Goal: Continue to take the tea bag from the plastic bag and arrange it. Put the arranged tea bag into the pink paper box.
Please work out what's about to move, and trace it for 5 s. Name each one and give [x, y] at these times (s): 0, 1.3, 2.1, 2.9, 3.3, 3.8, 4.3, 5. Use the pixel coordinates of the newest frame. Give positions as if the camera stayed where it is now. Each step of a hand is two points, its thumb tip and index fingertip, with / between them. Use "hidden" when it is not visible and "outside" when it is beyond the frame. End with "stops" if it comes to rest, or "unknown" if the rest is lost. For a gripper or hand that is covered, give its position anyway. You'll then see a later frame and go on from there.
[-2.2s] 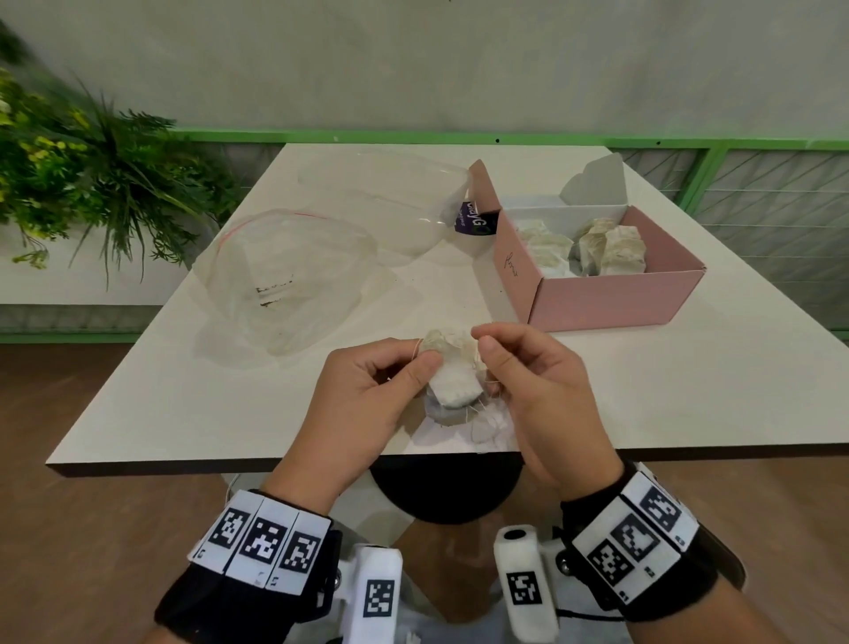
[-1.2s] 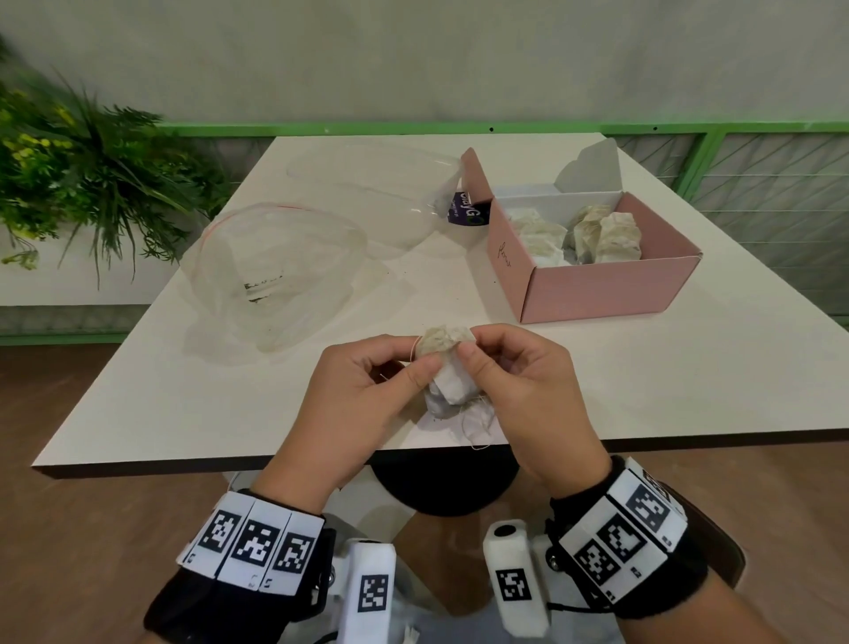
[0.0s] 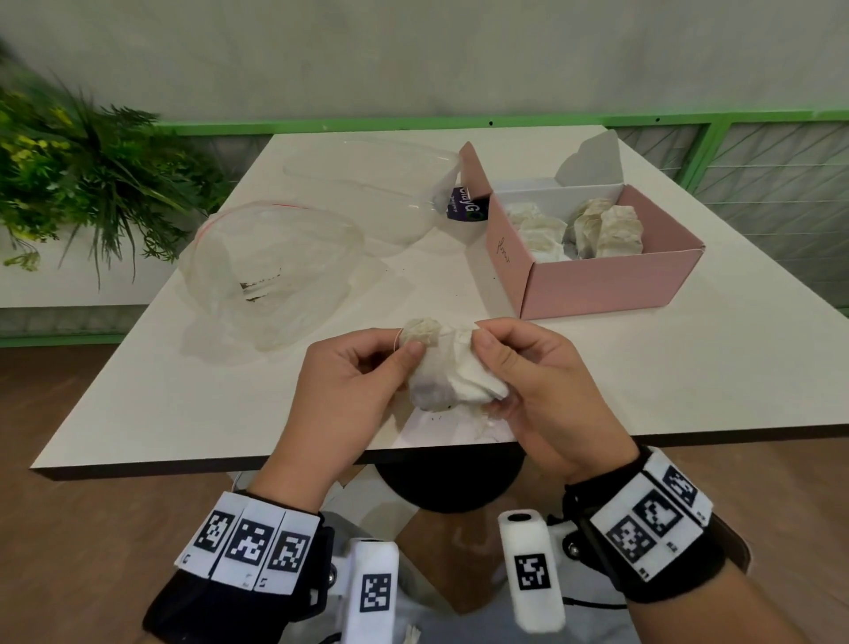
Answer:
bunch of cream tea bags: [448, 367] [440, 359] [446, 354] [427, 354] [440, 351] [644, 191] [631, 245] [627, 250]
left hand: [415, 345]/[426, 339] [412, 334]/[423, 336] [456, 366]/[450, 341] [423, 357]/[434, 347] [413, 359]/[410, 320] [406, 362]/[418, 351] [414, 368]/[425, 352] [418, 366]/[429, 349]
right hand: [479, 341]/[463, 343] [471, 342]/[469, 335] [461, 332]/[456, 328] [443, 349]/[448, 318] [449, 335]/[453, 341] [664, 181]/[671, 182] [671, 241]/[670, 232] [661, 237]/[650, 247]

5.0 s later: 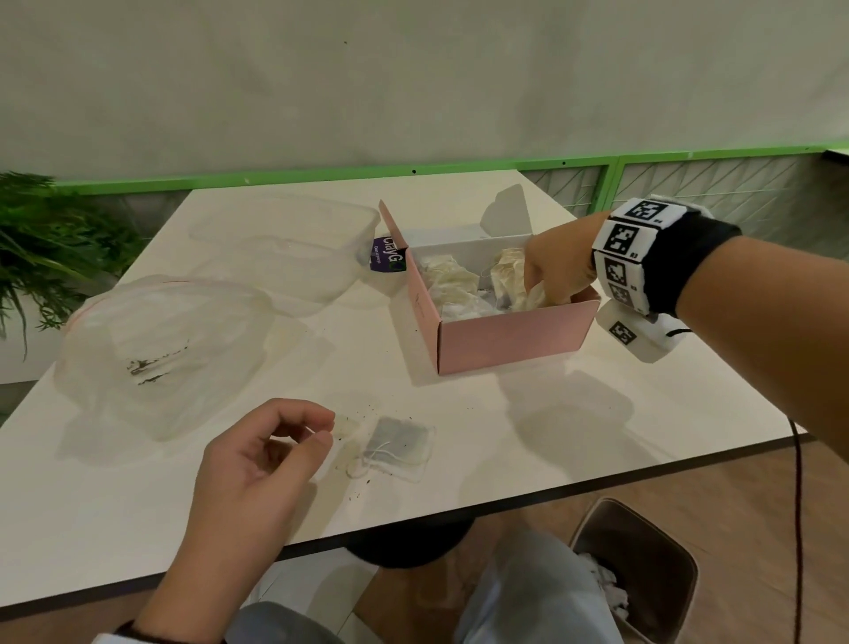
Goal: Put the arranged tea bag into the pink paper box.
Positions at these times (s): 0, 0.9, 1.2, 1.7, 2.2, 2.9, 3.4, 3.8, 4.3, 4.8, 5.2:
single greyish tea bag: [397, 444] [370, 415] [334, 412] [367, 365] [530, 244] [566, 349] [460, 452] [453, 448] [455, 442] [454, 435] [455, 433]
pink paper box: [499, 305] [499, 305] [499, 305] [499, 305] [499, 305] [507, 394] [497, 400] [489, 404] [491, 400] stops
clear plastic zip bag: [165, 356] [165, 356] [165, 356] [128, 364] [169, 367] [178, 363] stops
left hand: [324, 447]/[336, 426] [350, 422]/[359, 425] [304, 411]/[313, 398] [169, 427]/[135, 393] [259, 413]/[240, 364] [464, 485]/[468, 465] unknown
right hand: [561, 284]/[551, 295] [458, 310]/[443, 282] [323, 421]/[347, 418] [352, 375]/[393, 377] [521, 262]/[552, 270] [556, 364]/[575, 374] [458, 476]/[441, 440] [449, 454]/[457, 417] [472, 482]/[447, 426] [458, 439]/[426, 412] [461, 428]/[423, 411]

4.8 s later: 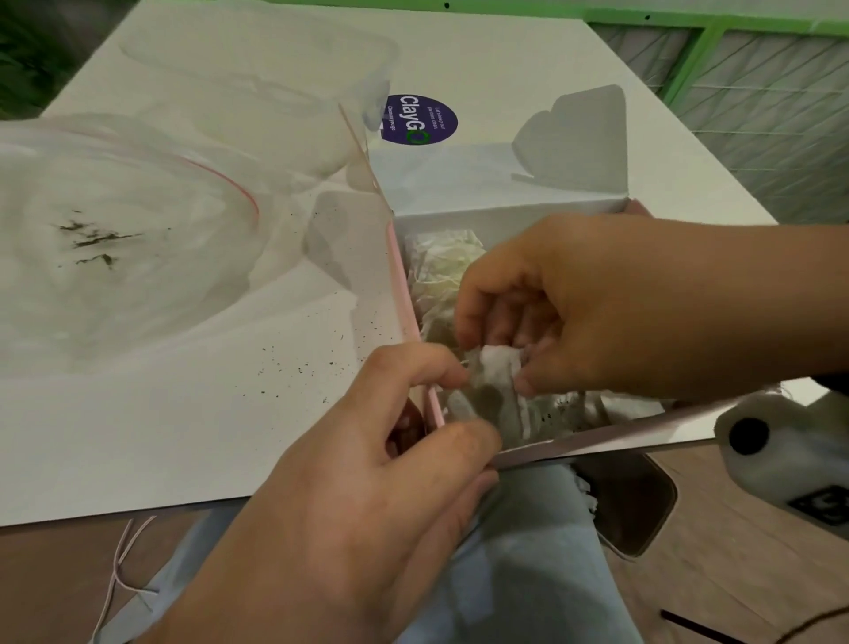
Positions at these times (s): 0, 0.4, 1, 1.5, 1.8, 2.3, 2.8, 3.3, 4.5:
single greyish tea bag: [495, 390] [503, 395] [485, 394] [484, 397] [481, 379] [490, 397] [497, 402] [501, 409] hidden
right hand: [494, 390]/[455, 351] [508, 384]/[453, 350] [494, 380]/[473, 390] [458, 440]/[456, 417] [456, 414]/[470, 389] [473, 428]/[480, 413] [529, 391]/[507, 414] [543, 331]/[518, 330] [479, 378]/[475, 377]

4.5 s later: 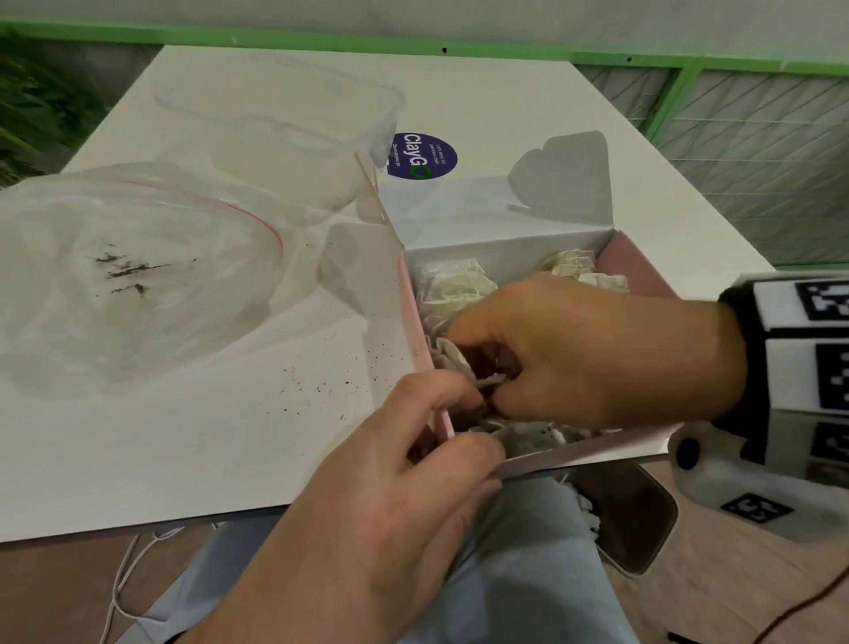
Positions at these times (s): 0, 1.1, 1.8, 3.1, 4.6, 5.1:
pink paper box: [541, 359] [542, 362] [548, 360] [542, 354] [543, 351] [565, 337]
left hand: [494, 482]/[491, 463] [495, 480]/[492, 463] [526, 476]/[476, 398] [505, 476]/[465, 441] [499, 472]/[487, 415] [505, 442]/[497, 426]
right hand: [484, 394]/[482, 393] [467, 330]/[516, 339] [470, 333]/[490, 329] [478, 309]/[491, 335] [536, 363]/[468, 368] [610, 397]/[620, 329]

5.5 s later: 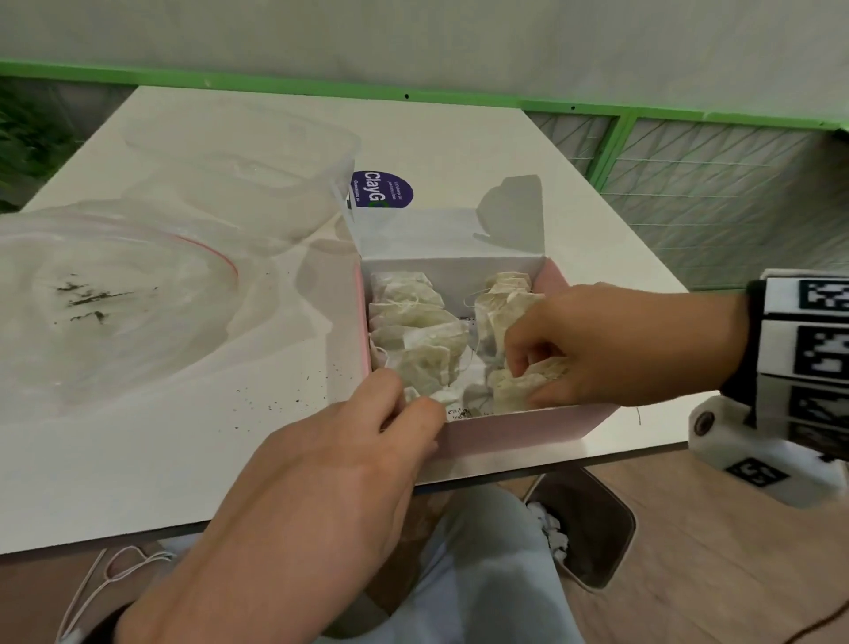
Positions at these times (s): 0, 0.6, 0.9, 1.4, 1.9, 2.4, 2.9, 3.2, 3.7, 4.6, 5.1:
left hand: [408, 456]/[419, 443] [414, 459]/[418, 449] [411, 464]/[423, 445] [408, 459]/[421, 446] [409, 466]/[422, 446] [408, 470]/[421, 447] [405, 466]/[418, 443] [402, 475]/[418, 447] [411, 462]/[420, 446] stops
right hand: [512, 402]/[511, 382] [518, 386]/[480, 380] [539, 389]/[506, 349] [521, 379]/[481, 356] [561, 366]/[563, 405] [499, 367]/[474, 386] [538, 363]/[516, 399] [509, 291]/[466, 302] [501, 320]/[449, 336] [476, 346]/[479, 323] [471, 316]/[483, 305]

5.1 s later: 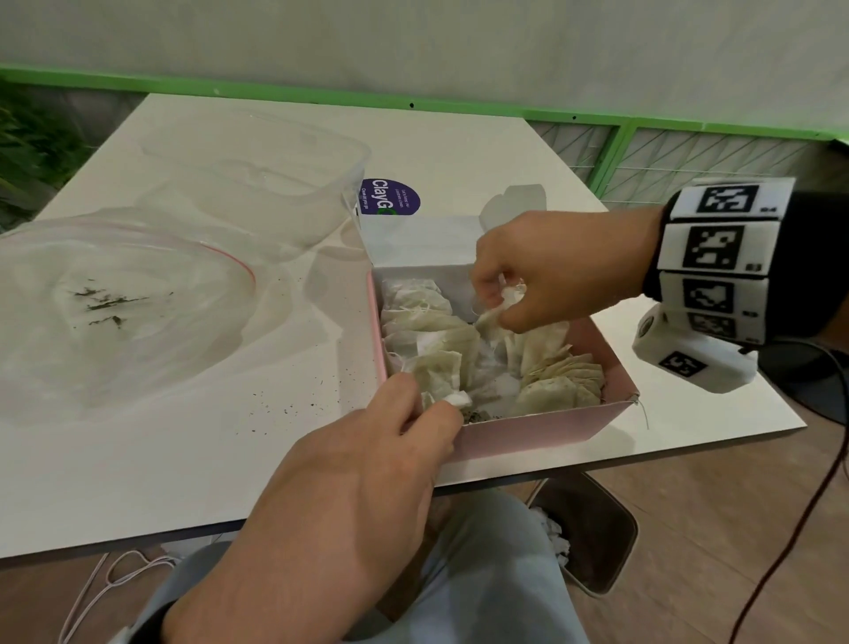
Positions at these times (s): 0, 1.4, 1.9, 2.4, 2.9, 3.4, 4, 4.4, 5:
right hand: [483, 322]/[494, 312] [517, 371]/[521, 347] [527, 334]/[534, 329] [530, 327]/[541, 320] [512, 336]/[474, 331] [487, 319]/[475, 317] [520, 404]/[472, 418] [518, 395]/[515, 416] [541, 380]/[548, 416]

